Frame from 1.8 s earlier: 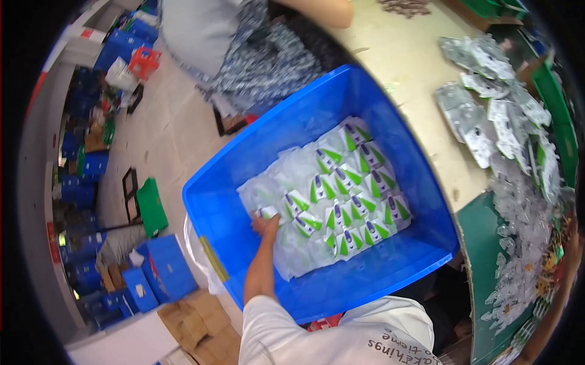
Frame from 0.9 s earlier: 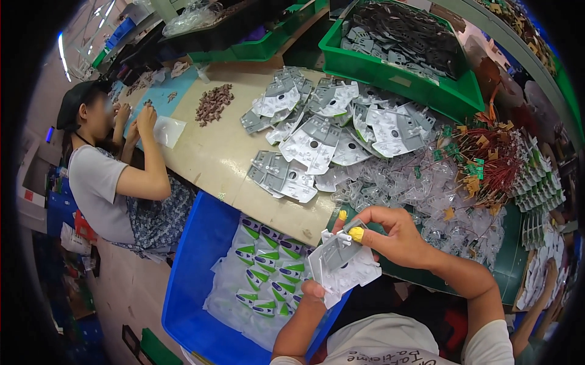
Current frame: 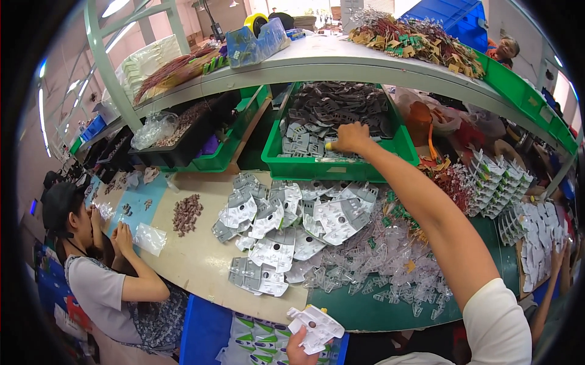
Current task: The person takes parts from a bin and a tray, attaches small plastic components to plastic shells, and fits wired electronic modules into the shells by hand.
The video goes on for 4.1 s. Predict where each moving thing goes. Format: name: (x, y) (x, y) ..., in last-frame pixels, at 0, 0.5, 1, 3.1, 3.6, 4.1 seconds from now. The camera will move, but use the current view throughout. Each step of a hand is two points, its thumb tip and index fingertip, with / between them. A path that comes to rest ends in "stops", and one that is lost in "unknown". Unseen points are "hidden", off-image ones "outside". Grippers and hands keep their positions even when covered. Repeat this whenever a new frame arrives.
white and green plastic shell: (315, 328) (338, 310) (348, 307) (277, 199) stops
small gray plastic plate: hidden (329, 187) (327, 301) hidden hidden hidden
small gray plastic plate: hidden hidden hidden hidden (413, 218) (406, 247)
left hand: (294, 329)/(300, 317) (325, 309)/(322, 296) (331, 311)/(326, 300) outside outside (322, 361)/outside
right hand: (335, 143)/(343, 135) (343, 188)/(324, 178) (341, 289)/(328, 277) unknown

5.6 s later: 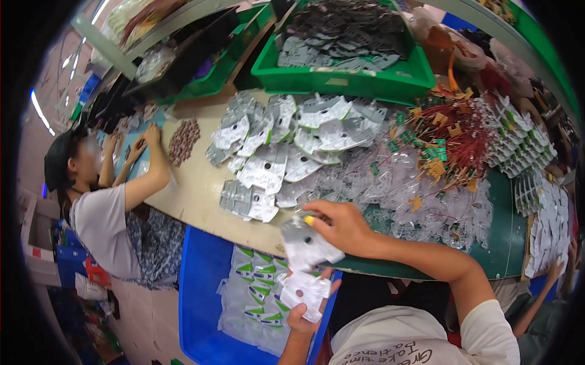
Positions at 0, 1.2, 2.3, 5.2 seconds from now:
white and green plastic shell: (311, 248) (296, 227) stops
white and green plastic shell: (303, 294) hidden (364, 240) hidden
small gray plastic plate: (297, 228) (286, 209) stops
left hand: (304, 306)/(294, 265) (340, 272)/(347, 221) (352, 248)/(348, 225) (269, 312)/(255, 323)
right hand: (315, 225)/(307, 211) (360, 8)/(365, 5) (395, 199)/(365, 189) (431, 135)/(420, 122)

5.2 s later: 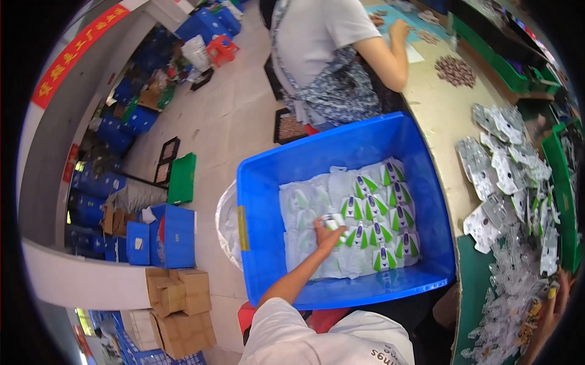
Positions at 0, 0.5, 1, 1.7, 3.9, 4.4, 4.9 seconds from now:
white and green plastic shell: (331, 224) (464, 284) (512, 225) (515, 160) stops
white and green plastic shell: hidden (462, 275) (464, 283) (463, 283) (516, 260) stops
white and green plastic shell: hidden hidden hidden hidden (350, 208) (353, 220) (349, 228)
small gray plastic plate: hidden (481, 265) (523, 196) (525, 155) stops
small gray plastic plate: hidden hidden hidden (574, 189) (524, 246) stops
left hand: (346, 227)/(321, 218) (467, 287)/(488, 259) (463, 264)/(479, 259) (457, 272)/(464, 264) (355, 220)/(339, 203) (361, 230)/(345, 207) (360, 237)/(346, 220)
right hand: (556, 290)/(560, 278) (507, 271)/(508, 265) (539, 209)/(541, 200) (572, 198)/(575, 187) unknown

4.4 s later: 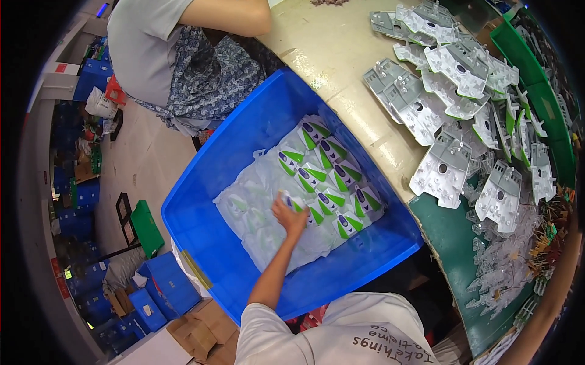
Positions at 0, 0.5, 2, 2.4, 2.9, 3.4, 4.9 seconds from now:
white and green plastic shell: (313, 214) (300, 212) (479, 62) (479, 62) (479, 62) (479, 62) hidden
white and green plastic shell: (292, 203) (293, 213) (379, 213) (387, 216) (437, 234) (451, 242) (468, 57)
small gray plastic plate: hidden hidden hidden (513, 55) (550, 145) (465, 233) (462, 33)
left hand: (305, 209)/(277, 195) (309, 216)/(285, 206) (364, 206)/(405, 174) (375, 199)/(387, 187) (447, 237)/(451, 220) (468, 254)/(476, 228) (333, 195)/(303, 198)

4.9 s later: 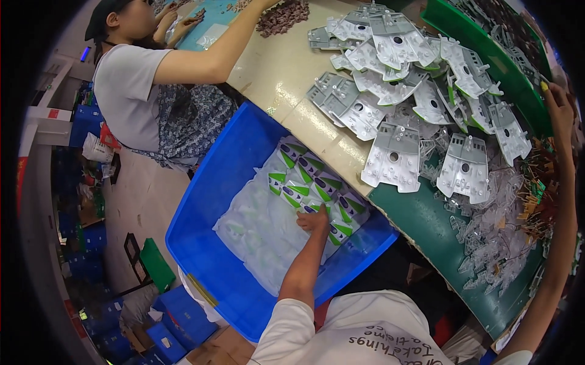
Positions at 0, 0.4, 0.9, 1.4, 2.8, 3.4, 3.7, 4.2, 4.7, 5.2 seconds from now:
white and green plastic shell: (338, 232) (338, 232) (337, 228) (326, 233) (432, 157) (436, 165) stops
white and green plastic shell: (309, 210) (312, 206) (328, 227) (319, 229) (367, 224) (361, 222) (404, 227) (432, 215) (428, 207) (410, 51)
small gray plastic plate: hidden hidden hidden (553, 74) (425, 128) (428, 139) stops
small gray plastic plate: hidden hidden hidden hidden hidden (504, 55) (469, 105) (430, 204) (420, 180) (403, 29)
left hand: (323, 206)/(295, 213) (325, 204)/(297, 209) (344, 226)/(320, 228) (334, 226)/(312, 227) (372, 230)/(391, 190) (361, 235)/(374, 200) (405, 221)/(403, 199) (446, 234)/(441, 197) (423, 199)/(426, 183) (360, 202)/(378, 188)
right hand: (547, 90)/(547, 85) (548, 91)/(548, 86) (546, 92)/(546, 87) (561, 99)/(558, 91) (453, 118)/(457, 108) (527, 66)/(519, 49) (532, 120)/(527, 102) (486, 218)/(484, 204) (466, 184)/(463, 160) (503, 65)/(504, 64)

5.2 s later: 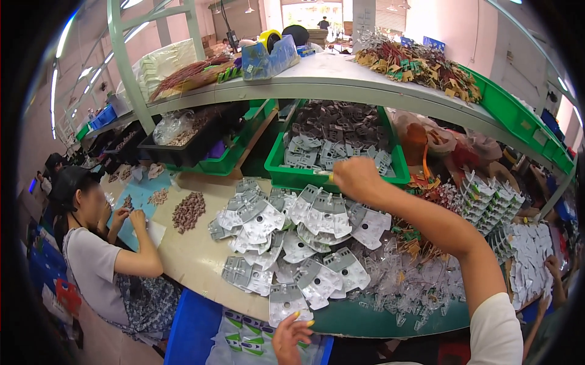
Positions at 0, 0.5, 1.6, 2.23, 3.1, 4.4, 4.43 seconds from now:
white and green plastic shell: hidden hidden (251, 344) (300, 342) (276, 215) (258, 233) (258, 233)
white and green plastic shell: hidden hidden (247, 347) (270, 346) (299, 337) (318, 316) (318, 314)
small gray plastic plate: hidden hidden hidden (296, 317) (266, 196) (251, 217) (251, 217)
left hand: (282, 332)/(293, 317) (253, 353)/(254, 354) (259, 337)/(240, 351) (278, 362)/(281, 319) (274, 346)/(291, 312) (307, 320)/(302, 301) (306, 319)/(299, 300)
right hand: (338, 175)/(339, 172) (364, 131)/(360, 125) (389, 131)/(387, 124) (310, 305)/(307, 301) (280, 179)/(280, 178) (333, 149)/(330, 143) (331, 158)/(326, 151)

